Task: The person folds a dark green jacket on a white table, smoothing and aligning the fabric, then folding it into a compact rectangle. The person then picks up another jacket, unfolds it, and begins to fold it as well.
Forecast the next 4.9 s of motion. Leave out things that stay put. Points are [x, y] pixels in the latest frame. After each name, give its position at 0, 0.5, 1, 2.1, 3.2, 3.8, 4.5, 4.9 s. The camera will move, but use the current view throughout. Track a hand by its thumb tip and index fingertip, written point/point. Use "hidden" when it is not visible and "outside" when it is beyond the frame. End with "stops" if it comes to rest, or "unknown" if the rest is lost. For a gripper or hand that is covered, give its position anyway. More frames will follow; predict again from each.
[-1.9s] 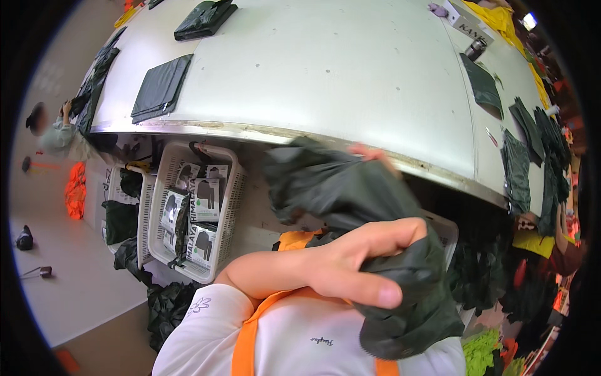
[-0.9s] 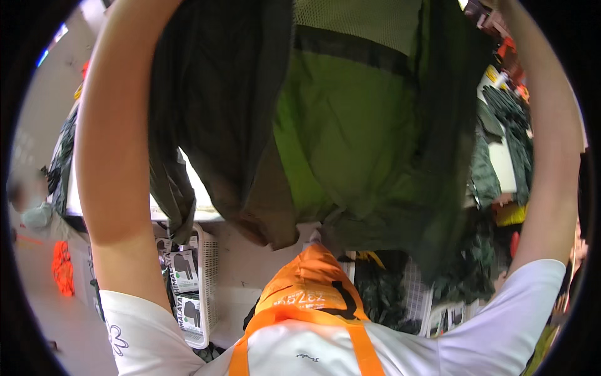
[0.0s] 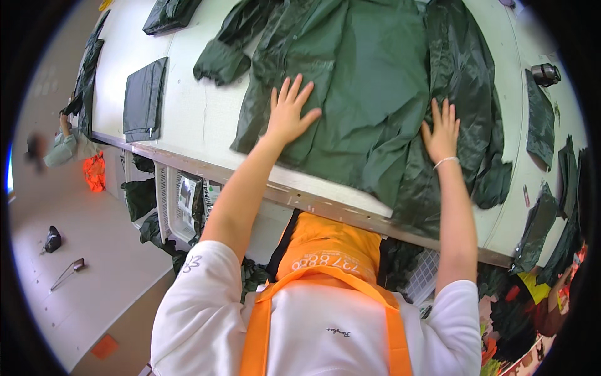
dark green jacket: [371, 89] [370, 92] [400, 109] [412, 116] [407, 125] [409, 133] [409, 128] [407, 128]
small thread snips: [526, 196] [526, 196] [526, 196] [491, 216] [507, 241] [505, 238] [497, 225] [496, 218]
left hand: [315, 113]/[306, 85] [277, 133]/[264, 122] [351, 193]/[348, 182] [469, 179]/[464, 187] [466, 208]/[467, 195] [468, 204]/[464, 204] [473, 209]/[468, 205] [470, 210]/[466, 204]
right hand: [425, 125]/[437, 104] [398, 181]/[404, 164] [506, 209]/[514, 203] [470, 206]/[468, 203] [486, 226]/[490, 209] [483, 219]/[490, 209] [480, 212]/[480, 210] [487, 207]/[482, 201]

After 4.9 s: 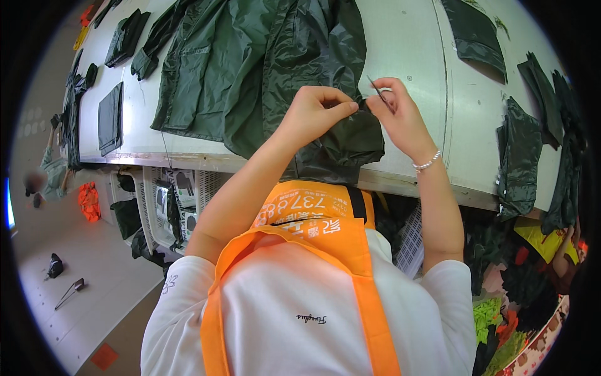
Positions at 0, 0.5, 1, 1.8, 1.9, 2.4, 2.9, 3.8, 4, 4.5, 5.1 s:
dark green jacket: [268, 66] [271, 66] [269, 67] [264, 63] [265, 62] [270, 54] [268, 58] [263, 64] [265, 63] [270, 66] [252, 70]
small thread snips: [381, 96] [377, 105] [366, 100] [395, 77] [404, 79] [412, 95] [435, 113] [414, 162] [403, 172] [402, 161] [406, 159]
left hand: [353, 108]/[351, 108] [348, 93]/[350, 94] [343, 90]/[346, 98] [317, 81]/[342, 68] [334, 94]/[362, 83] [353, 90]/[346, 87] [358, 108]/[352, 107] [354, 142]/[358, 135] [360, 145]/[362, 139] [367, 146]/[360, 144] [362, 152]/[360, 128]
right hand: [372, 95]/[371, 97] [370, 111]/[376, 106] [367, 109]/[371, 105] [378, 74]/[391, 86] [384, 73]/[399, 87] [374, 97]/[382, 101] [393, 122]/[408, 121] [387, 160]/[407, 175] [379, 161]/[396, 169] [390, 162]/[405, 158] [391, 157]/[394, 153]

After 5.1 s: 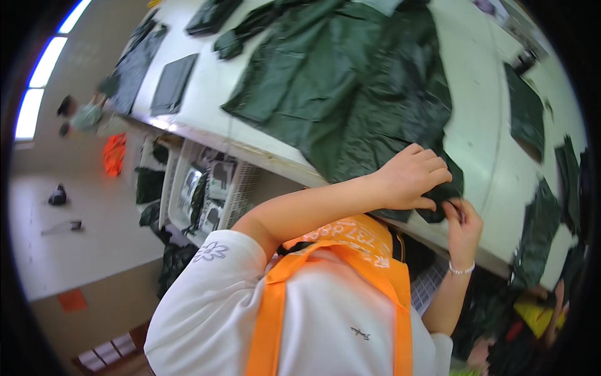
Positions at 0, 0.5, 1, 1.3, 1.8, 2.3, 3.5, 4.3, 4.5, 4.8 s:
dark green jacket: [352, 94] [335, 80] [311, 59] [261, 45] [267, 72] [264, 76] [255, 72] [262, 77] stops
small thread snips: [460, 212] [391, 148] [313, 96] [275, 77] [245, 108] [259, 105] [246, 87] stops
left hand: [431, 197]/[438, 177] [277, 133]/[265, 114] [226, 72]/[221, 75] [221, 78]/[221, 69] [222, 105]/[224, 98] [223, 107]/[227, 103] [228, 93]/[230, 88] [234, 87]/[239, 90] [231, 100]/[236, 94] [230, 99]/[232, 95]
right hand: [447, 208]/[450, 205] [399, 136]/[395, 132] [277, 119]/[280, 113] [264, 77]/[274, 74] [236, 105]/[250, 101] [254, 100]/[255, 103] [237, 95]/[239, 99] stops

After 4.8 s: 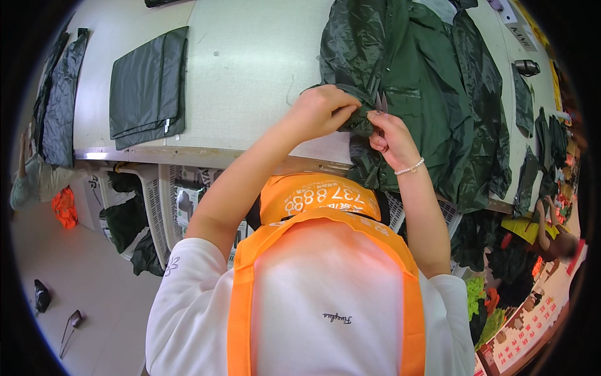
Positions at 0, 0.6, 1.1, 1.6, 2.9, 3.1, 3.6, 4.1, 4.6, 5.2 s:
dark green jacket: [418, 99] [417, 98] [418, 97] [414, 94] [417, 100] [418, 99] [417, 100] [405, 97] [414, 89] [430, 99]
small thread snips: [381, 104] [383, 114] [372, 112] [367, 123] [367, 113] [370, 90] [348, 87] [327, 86] [370, 83] [395, 114]
left hand: [351, 113]/[354, 108] [353, 106]/[353, 103] [358, 105]/[358, 100] [341, 98]/[342, 95] [330, 105]/[335, 95] [332, 97]/[335, 89] [298, 118]/[295, 118] [252, 244]/[245, 241] [296, 107]/[302, 71] [362, 93]/[362, 89]
right hand: [371, 114]/[369, 118] [370, 113]/[378, 108] [371, 119]/[381, 120] [360, 125]/[368, 121] [355, 112]/[357, 108] [359, 98]/[359, 103] [362, 94]/[364, 96] [320, 89]/[326, 74] [347, 93]/[341, 91] [391, 108]/[394, 105]

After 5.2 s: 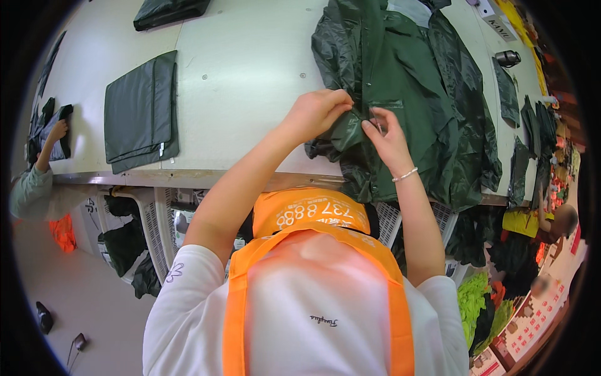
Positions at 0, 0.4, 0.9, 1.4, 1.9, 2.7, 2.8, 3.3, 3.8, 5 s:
dark green jacket: [410, 105] [411, 105] [406, 100] [400, 108] [403, 102] [396, 106] [394, 105] [393, 106] [390, 105] [391, 111]
small thread snips: [377, 123] [370, 118] [370, 114] [366, 126] [367, 112] [349, 120] [344, 126] [348, 121] [356, 144] [358, 105]
left hand: [345, 106]/[344, 103] [357, 107]/[355, 102] [352, 99]/[350, 97] [246, 205]/[242, 197] [316, 120]/[313, 117] [287, 122]/[281, 105] [296, 125]/[291, 107] [291, 123]/[292, 112] [293, 127]/[299, 117] [314, 105]/[312, 104]
right hand: [373, 118]/[376, 115] [368, 122]/[374, 118] [365, 118]/[372, 110] [346, 130]/[352, 120] [353, 113]/[361, 104] [339, 119]/[338, 111] [341, 121]/[338, 114] [337, 118]/[338, 108] [334, 137]/[348, 140] [333, 102]/[338, 90]

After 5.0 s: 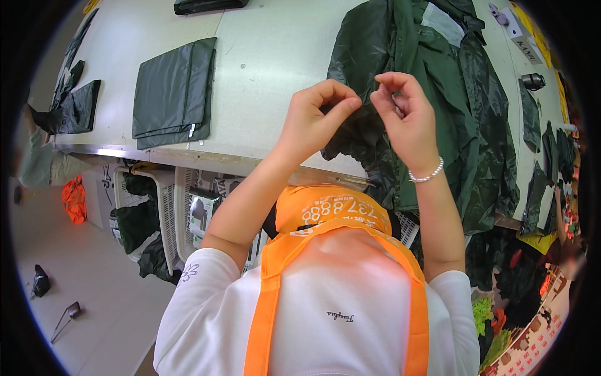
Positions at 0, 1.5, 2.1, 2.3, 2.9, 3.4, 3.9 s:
small thread snips: [396, 107] [399, 109] [400, 101] [387, 106] [383, 107] [381, 107] [402, 109]
left hand: [355, 103]/[352, 102] [357, 108]/[362, 90] [368, 103]/[365, 98] [359, 93]/[357, 93] [360, 94]/[357, 92] [360, 91]/[357, 91] [311, 150]/[305, 148]
right hand: [373, 102]/[379, 91] [382, 101]/[383, 101] [383, 92]/[385, 89] [389, 107]/[392, 106] [377, 110]/[388, 106] [376, 110]/[388, 104] [378, 110]/[381, 103]

